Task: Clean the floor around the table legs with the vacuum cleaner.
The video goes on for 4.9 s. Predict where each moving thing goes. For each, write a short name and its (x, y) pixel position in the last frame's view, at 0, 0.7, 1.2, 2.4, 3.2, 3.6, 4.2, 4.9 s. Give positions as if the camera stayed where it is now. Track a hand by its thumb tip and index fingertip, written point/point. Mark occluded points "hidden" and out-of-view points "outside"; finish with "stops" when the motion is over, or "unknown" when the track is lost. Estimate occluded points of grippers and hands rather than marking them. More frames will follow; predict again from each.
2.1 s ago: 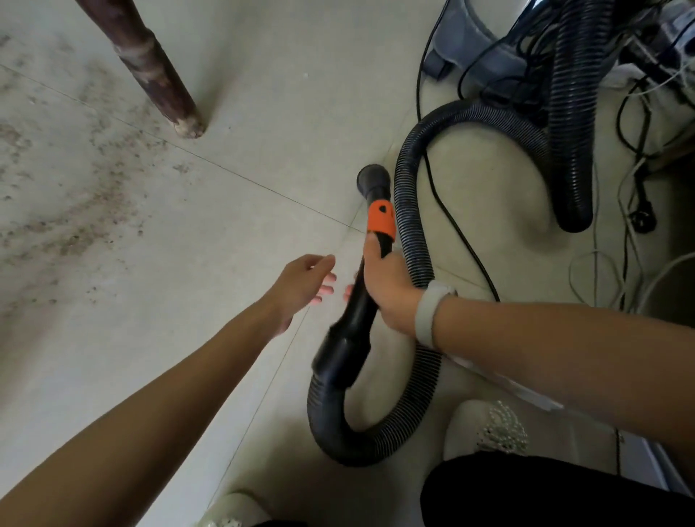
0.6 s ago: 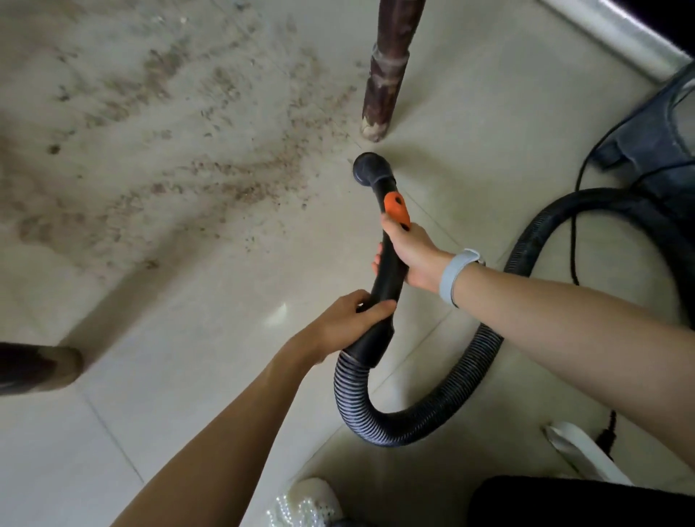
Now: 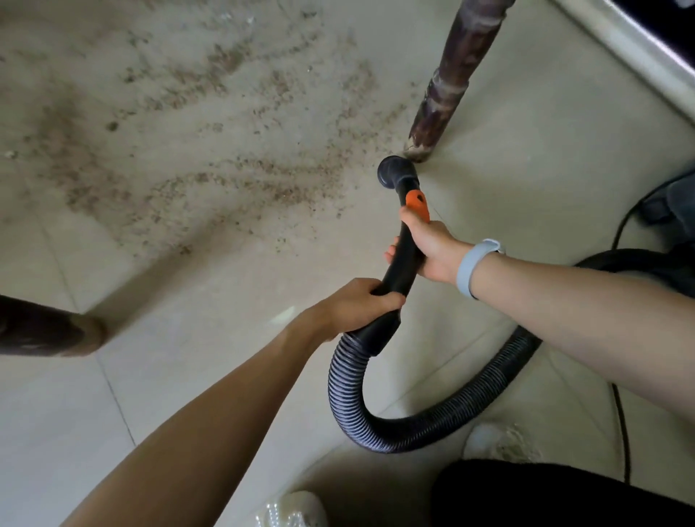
black vacuum hose with orange-collared handle and round nozzle: (400, 274) (384, 282) (366, 322) (201, 380) (252, 331) (300, 313) (375, 280) (370, 243)
left hand: (407, 304)/(399, 312) (385, 311)/(372, 328) (381, 342)/(370, 359) (205, 374)/(226, 388) (263, 325)/(278, 351) (315, 313)/(318, 340) (388, 291)/(376, 316) (381, 246)/(369, 274)
right hand: (395, 212)/(399, 232) (379, 216)/(384, 234) (344, 257)/(350, 271) (128, 339)/(157, 338) (205, 276)/(226, 297) (268, 256)/(282, 279) (369, 218)/(368, 241) (369, 183)/(365, 208)

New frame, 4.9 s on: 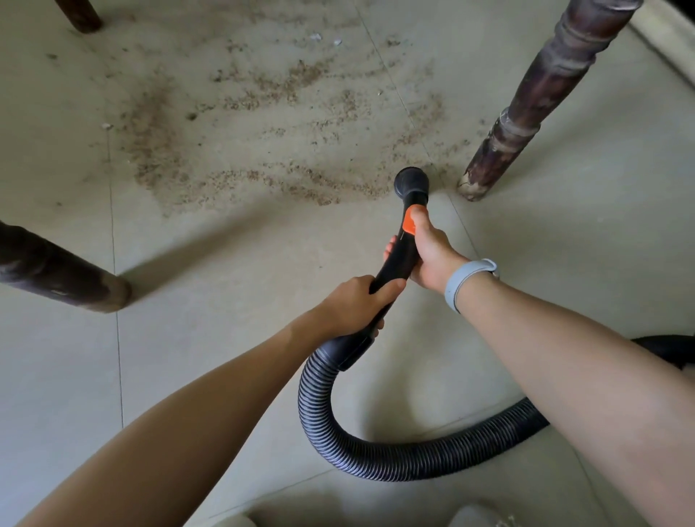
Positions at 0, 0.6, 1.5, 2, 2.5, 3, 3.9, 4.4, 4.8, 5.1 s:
black vacuum hose with orange-collared handle and round nozzle: (393, 272) (349, 295) (280, 306) (279, 310) (248, 330) (170, 304) (234, 301) (181, 269) (219, 268) (234, 261)
left hand: (403, 278)/(384, 304) (353, 308)/(338, 333) (291, 317)/(282, 348) (290, 319)/(280, 349) (256, 343)/(259, 371) (164, 309)/(203, 334) (229, 307)/(248, 340) (177, 270)/(208, 305) (216, 273)/(237, 306) (232, 264)/(249, 300)
right hand: (408, 211)/(398, 235) (353, 231)/(349, 256) (267, 254)/(273, 277) (263, 256)/(268, 278) (221, 283)/(232, 301) (113, 255)/(144, 279) (206, 245)/(224, 268) (142, 223)/(167, 244) (189, 218)/(209, 240) (211, 211)/(225, 234)

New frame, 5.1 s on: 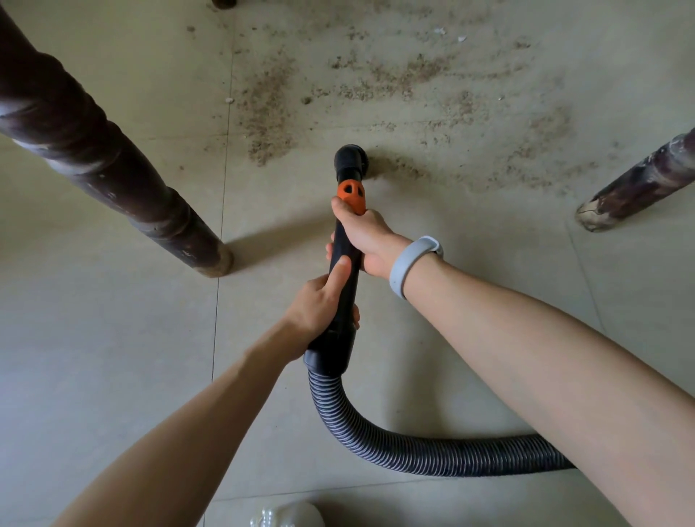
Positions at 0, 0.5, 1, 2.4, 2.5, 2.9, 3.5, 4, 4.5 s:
black vacuum hose with orange-collared handle and round nozzle: (345, 253) (362, 249) (384, 246) (472, 263) (472, 265) (508, 254) (526, 239) (529, 236) (500, 239)
left hand: (349, 257)/(356, 296) (367, 256)/(373, 296) (390, 249)/(390, 289) (476, 279)/(450, 301) (474, 282)/(449, 301) (508, 266)/(485, 285) (531, 248)/(501, 264) (534, 244)/(507, 254) (504, 247)/(476, 260)
right hand: (331, 199)/(336, 224) (353, 198)/(355, 222) (377, 193)/(376, 215) (489, 201)/(474, 225) (492, 201)/(475, 225) (537, 196)/(520, 220) (573, 190)/(545, 212) (574, 187)/(544, 209) (535, 181)/(514, 205)

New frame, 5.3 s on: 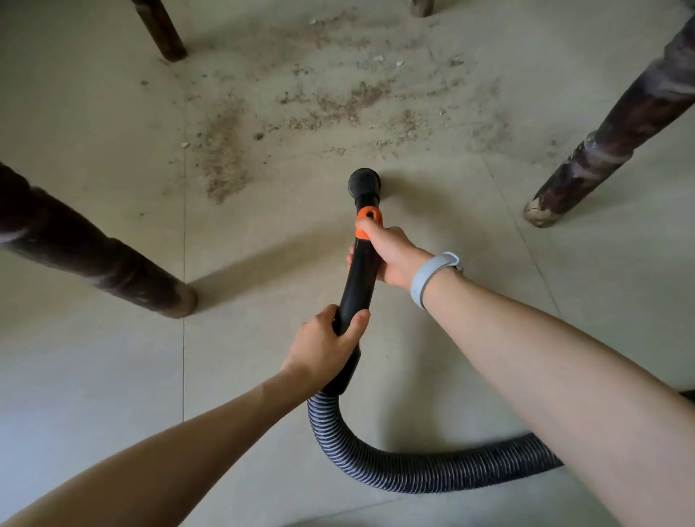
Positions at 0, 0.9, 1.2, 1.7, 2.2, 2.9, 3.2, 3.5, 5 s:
black vacuum hose with orange-collared handle and round nozzle: (357, 288) (281, 345) (332, 388) (309, 365) (354, 421) (251, 461) (271, 471) (265, 505) (145, 472)
left hand: (363, 307)/(347, 327) (297, 364)/(288, 375) (338, 425)/(317, 424) (318, 384)/(306, 408) (354, 455)/(333, 459) (260, 476)/(232, 492) (277, 490)/(253, 501) outside (168, 479)/(133, 507)
right hand: (352, 227)/(358, 238) (262, 269)/(269, 290) (330, 307)/(333, 331) (311, 283)/(322, 297) (402, 342)/(395, 356) (314, 383)/(302, 397) (335, 398)/(320, 412) (347, 446)/(333, 450) (239, 402)/(228, 416)

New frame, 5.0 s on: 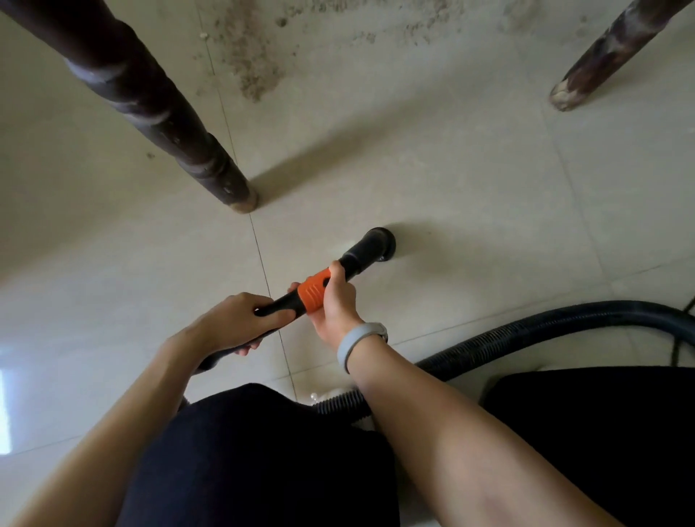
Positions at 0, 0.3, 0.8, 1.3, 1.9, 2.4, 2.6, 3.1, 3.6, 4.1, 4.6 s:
black vacuum hose with orange-collared handle and round nozzle: (271, 311) (320, 294) (393, 230) (305, 97) (271, 75) (262, 121) (265, 120) (274, 120) (261, 137) (298, 127) (299, 136)
left hand: (294, 311)/(272, 330) (340, 297)/(314, 311) (388, 242)/(374, 246) (319, 109)/(324, 129) (294, 79)/(308, 95) (285, 117)/(286, 131) (286, 114)/(291, 130) (296, 113)/(300, 131) (282, 132)/(280, 152) (296, 117)/(307, 129) (280, 124)/(291, 132)
right hand: (327, 263)/(317, 276) (375, 262)/(363, 274) (439, 176)/(432, 190) (341, 71)/(339, 85) (332, 146)/(343, 139) (330, 171)/(335, 159) (334, 168)/(341, 157) (366, 171)/(381, 163) (361, 181)/(375, 178) (372, 163)/(374, 156) (328, 158)/(332, 150)

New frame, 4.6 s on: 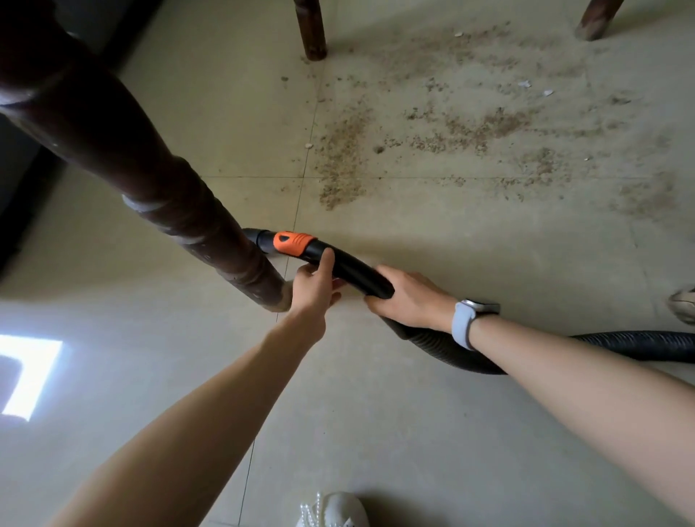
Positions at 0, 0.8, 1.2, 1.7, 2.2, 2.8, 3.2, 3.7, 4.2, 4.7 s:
black vacuum hose with orange-collared handle and round nozzle: (345, 267) (406, 286) (365, 258) (347, 246) (334, 216) (354, 275) (361, 263) (352, 224) (383, 270) (389, 244)
left hand: (331, 250)/(339, 260) (379, 260)/(381, 270) (338, 229)/(343, 243) (334, 215)/(337, 224) (339, 205)/(330, 200) (361, 268)/(356, 258) (365, 251)/(360, 243) (354, 209)/(349, 204) (390, 261)/(382, 249) (395, 234)/(386, 223)
right hand: (367, 299)/(375, 290) (426, 319)/(441, 318) (383, 287)/(395, 280) (362, 312)/(377, 286) (349, 284)/(368, 272) (371, 373)/(391, 359) (370, 355)/(394, 346) (367, 295)/(394, 300) (395, 367)/(417, 363) (394, 329)/(419, 335)

